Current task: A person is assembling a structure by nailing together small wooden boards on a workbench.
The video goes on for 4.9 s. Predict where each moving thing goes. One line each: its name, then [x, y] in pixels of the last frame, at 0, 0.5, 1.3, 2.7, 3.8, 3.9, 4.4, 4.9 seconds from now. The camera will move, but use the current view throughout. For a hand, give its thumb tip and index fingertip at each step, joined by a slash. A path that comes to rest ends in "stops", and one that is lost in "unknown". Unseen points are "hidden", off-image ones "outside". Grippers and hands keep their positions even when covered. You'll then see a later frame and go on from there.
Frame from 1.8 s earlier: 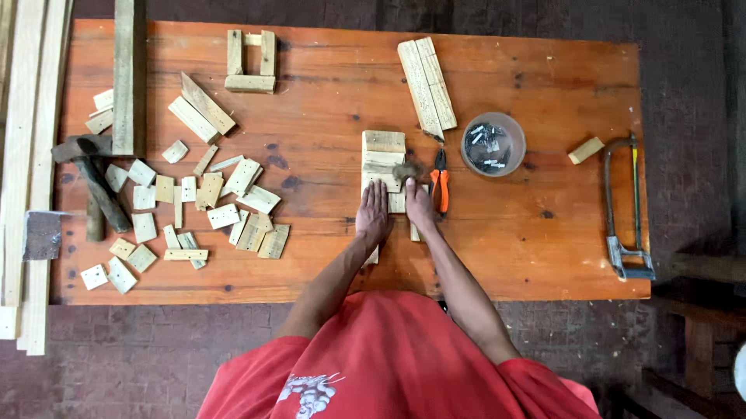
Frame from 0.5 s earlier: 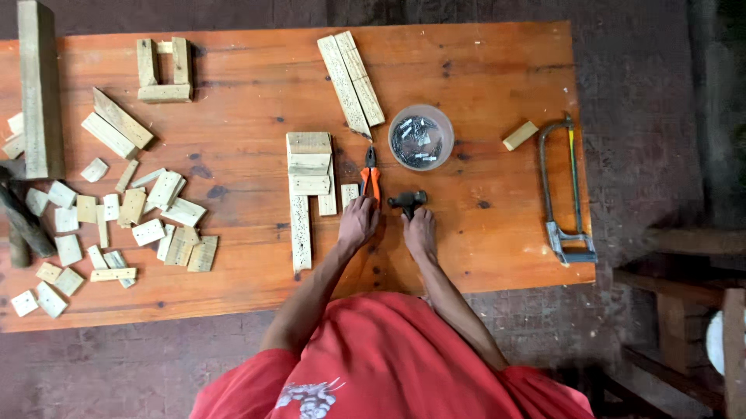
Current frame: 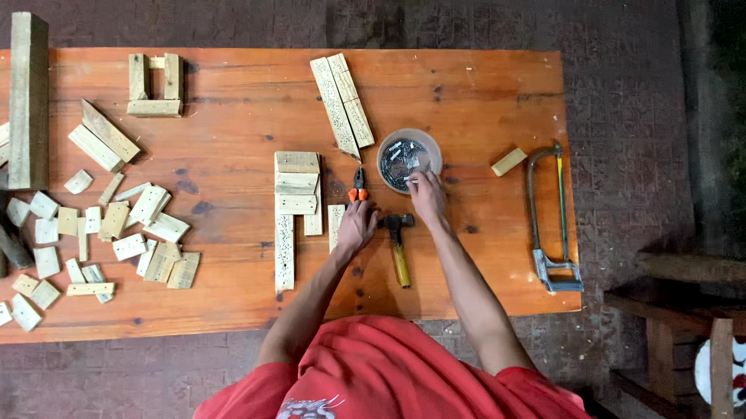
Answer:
hammer with yellow handle: [397, 242] [397, 242] [397, 242] [396, 243] [303, 235] [300, 232] [290, 222] [289, 222]
small metal nail: hidden hidden hidden [342, 223] [278, 201] stops
left hand: [377, 211]/[375, 204] [374, 199]/[372, 192] [377, 201]/[373, 199] [343, 227]/[343, 222] [278, 205]/[281, 202] stops
right hand: [406, 182]/[411, 177] [391, 165]/[389, 158] [397, 165]/[399, 164] [383, 248]/[402, 235] [300, 213]/[298, 228] [297, 211]/[296, 225] [286, 203]/[287, 218] [282, 205]/[286, 219]

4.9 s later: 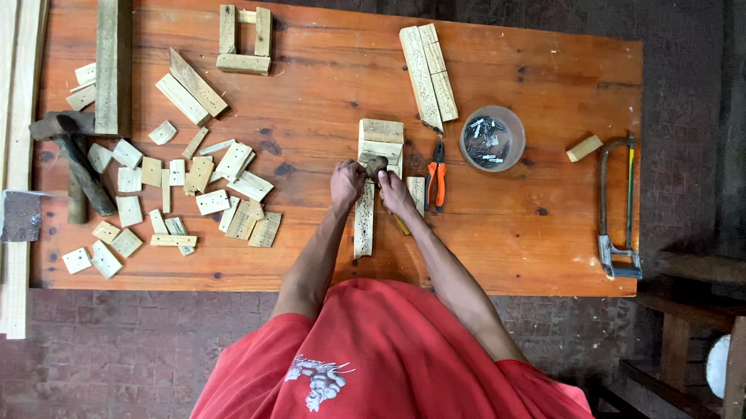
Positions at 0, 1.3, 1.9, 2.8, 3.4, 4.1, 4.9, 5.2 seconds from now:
left hand: [365, 174]/[364, 174] [366, 170]/[367, 168] [367, 169]/[367, 167] [366, 168]/[367, 169] [364, 173]/[359, 169] [383, 198]/[374, 175] [380, 190]/[371, 170] [379, 190]/[371, 170]

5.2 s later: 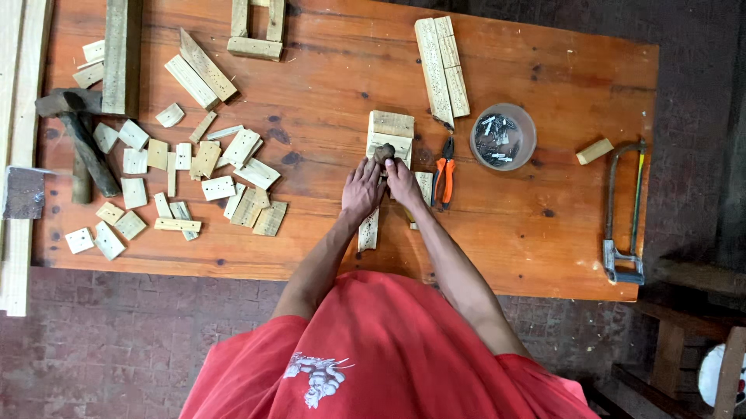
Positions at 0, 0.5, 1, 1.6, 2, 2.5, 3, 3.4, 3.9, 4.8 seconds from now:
left hand: [386, 184]/[379, 164] [387, 184]/[379, 164] [386, 195]/[375, 173] [387, 212]/[381, 183] stops
right hand: [387, 160]/[386, 171] [387, 159]/[386, 169] [398, 164]/[396, 177] [389, 165]/[386, 176] [386, 166]/[386, 172] [391, 170]/[388, 176] [391, 165]/[384, 175] [398, 169]/[387, 183] [384, 165]/[381, 171] [418, 165]/[395, 182]

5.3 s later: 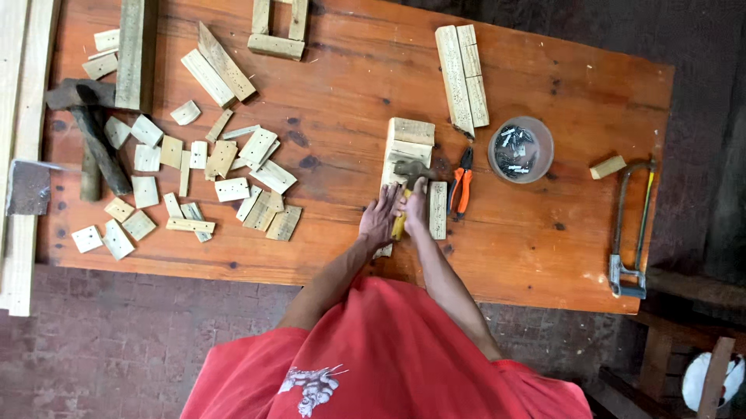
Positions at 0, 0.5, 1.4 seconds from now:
hammer with yellow handle: [406, 193] [401, 192] [467, 231]
right hand: [433, 175]/[407, 187] [435, 176]/[409, 186] [457, 228]/[470, 225]

